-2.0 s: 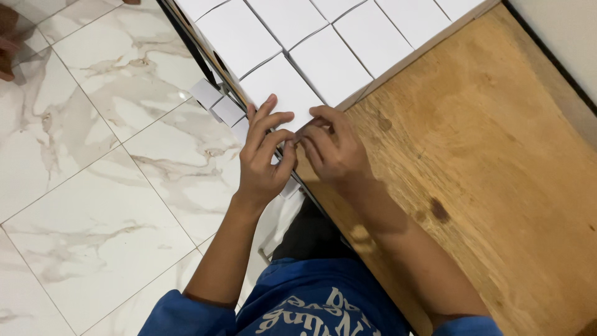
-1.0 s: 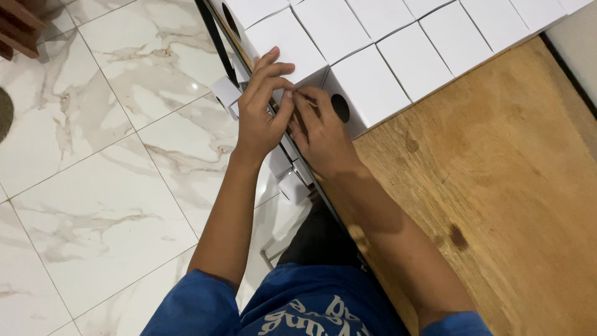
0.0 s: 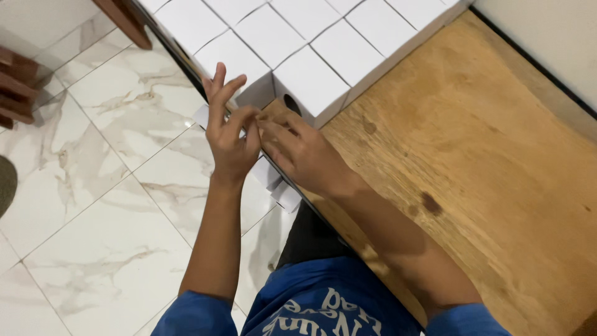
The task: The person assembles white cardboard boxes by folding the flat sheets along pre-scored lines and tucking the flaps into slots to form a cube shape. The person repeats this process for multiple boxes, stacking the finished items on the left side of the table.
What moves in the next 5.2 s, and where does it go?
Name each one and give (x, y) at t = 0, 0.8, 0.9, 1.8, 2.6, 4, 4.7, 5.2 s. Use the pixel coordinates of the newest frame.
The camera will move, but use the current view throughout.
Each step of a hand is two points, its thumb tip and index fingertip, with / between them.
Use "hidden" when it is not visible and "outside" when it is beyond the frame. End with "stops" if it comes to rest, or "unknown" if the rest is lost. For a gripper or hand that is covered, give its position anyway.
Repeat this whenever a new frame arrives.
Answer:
white foldable box blank with oval window: hidden outside outside outside outside (529, 238) (532, 242) (537, 244)
left hand: (242, 107)/(258, 119) outside outside outside outside (502, 233)/(510, 214) (508, 232)/(514, 188) (562, 271)/outside
right hand: (267, 144)/(259, 123) (558, 333)/(573, 335) outside outside outside (521, 243)/(595, 235) (517, 246)/outside (535, 264)/outside

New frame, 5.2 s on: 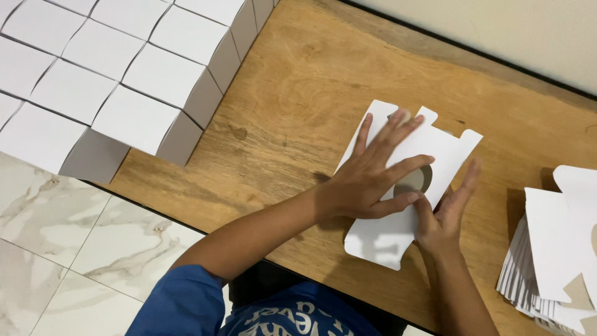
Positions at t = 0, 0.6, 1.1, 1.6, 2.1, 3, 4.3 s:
white foldable box blank with oval window: (403, 179) (392, 183) (388, 182) (389, 185) (390, 183) (466, 185) (432, 216)
left hand: (421, 198)/(434, 159) (402, 200)/(407, 167) (385, 192)/(393, 159) (387, 195)/(389, 160) (379, 167)/(369, 134) (464, 197)/(469, 109) (474, 162)/(429, 126)
right hand: (422, 194)/(481, 163) (400, 185)/(410, 162) (405, 189)/(410, 165) (411, 202)/(403, 176) (392, 214)/(420, 168) (531, 218)/(563, 141) (482, 183)/(469, 156)

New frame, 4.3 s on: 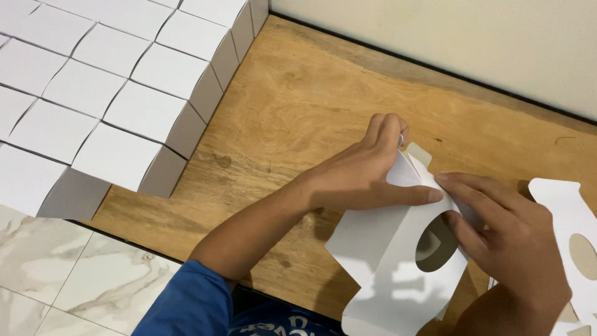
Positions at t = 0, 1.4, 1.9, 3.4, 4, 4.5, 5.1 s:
white foldable box blank with oval window: (410, 243) (419, 188) (433, 188) (500, 192) (460, 202) (459, 205) (445, 188)
left hand: (440, 194)/(401, 156) (414, 187)/(385, 183) (427, 193)/(394, 181) (428, 233)/(460, 140) (444, 204)/(452, 140) (445, 178)/(455, 177) (423, 151)/(439, 147)
right hand: (457, 206)/(442, 181) (428, 188)/(430, 201) (437, 203)/(444, 205) (568, 278)/outside (544, 247)/(519, 211) (506, 232)/(502, 195) (482, 238)/(485, 186)

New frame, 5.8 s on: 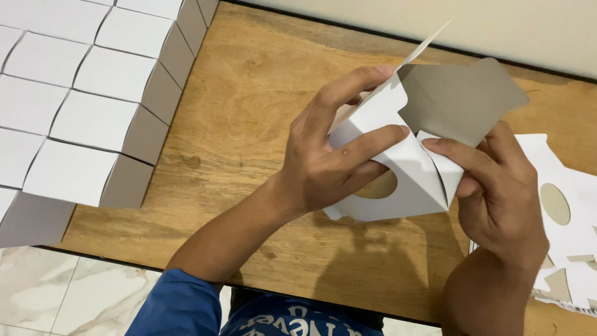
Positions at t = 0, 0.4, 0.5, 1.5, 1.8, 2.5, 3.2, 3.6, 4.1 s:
white foldable box blank with oval window: (406, 149) (413, 141) (411, 141) (426, 159) (434, 169) (435, 135) (416, 137) (447, 130) (431, 146)
left hand: (396, 130)/(402, 129) (393, 164)/(406, 135) (399, 140)/(407, 134) (395, 203)/(404, 151) (401, 222)/(403, 168) (424, 183)/(404, 129) (412, 174)/(383, 132) (423, 190)/(425, 140) (397, 202)/(402, 127)
right hand: (468, 183)/(433, 145) (459, 179)/(441, 141) (458, 179)/(439, 134) (487, 177)/(487, 118) (500, 178)/(480, 122) (457, 144)/(456, 150) (435, 149)/(441, 159) (470, 169)/(477, 170) (449, 212)/(477, 126)

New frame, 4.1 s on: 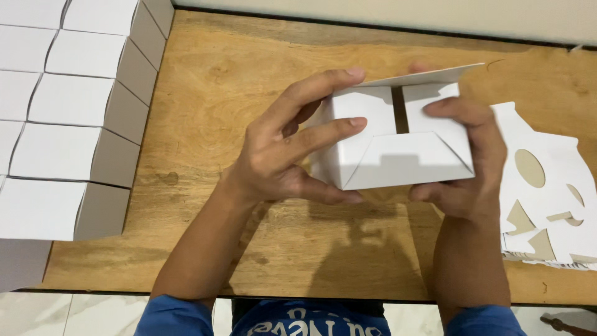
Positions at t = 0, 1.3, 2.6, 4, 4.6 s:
white foldable box blank with oval window: (392, 135) (370, 128) (369, 124) (369, 170) (364, 161)
left hand: (367, 195)/(359, 120) (367, 163)/(367, 113) (386, 142)/(374, 105) (365, 211)/(380, 141) (369, 204)/(383, 145)
right hand: (418, 198)/(435, 109) (425, 100)/(419, 125) (370, 131)/(382, 109) (407, 183)/(426, 151) (415, 147)/(412, 115)

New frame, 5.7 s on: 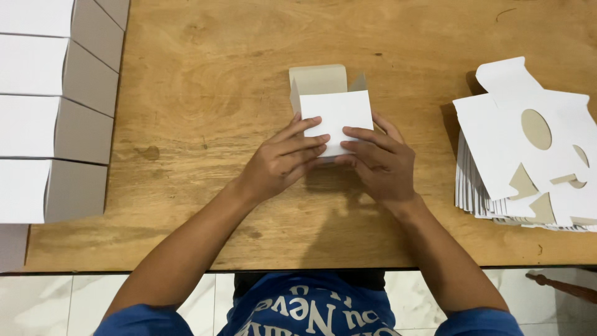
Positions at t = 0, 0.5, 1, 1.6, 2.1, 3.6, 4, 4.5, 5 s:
white foldable box blank with oval window: (333, 119) (331, 120) (327, 119) (330, 119) (335, 127) (339, 103) (344, 105) (332, 109) (343, 118)
left hand: (325, 160)/(328, 151) (321, 157)/(325, 151) (317, 156)/(321, 151) (318, 159)/(321, 150) (307, 152)/(312, 147) (333, 158)/(337, 135) (334, 146)/(331, 139) (331, 147)/(324, 158) (296, 132)/(292, 104)
right hand: (335, 156)/(344, 142) (354, 151)/(341, 149) (331, 154)/(341, 136) (341, 157)/(341, 142) (373, 148)/(382, 97) (332, 153)/(352, 124) (347, 144)/(343, 132) (354, 147)/(341, 144) (366, 147)/(357, 144)

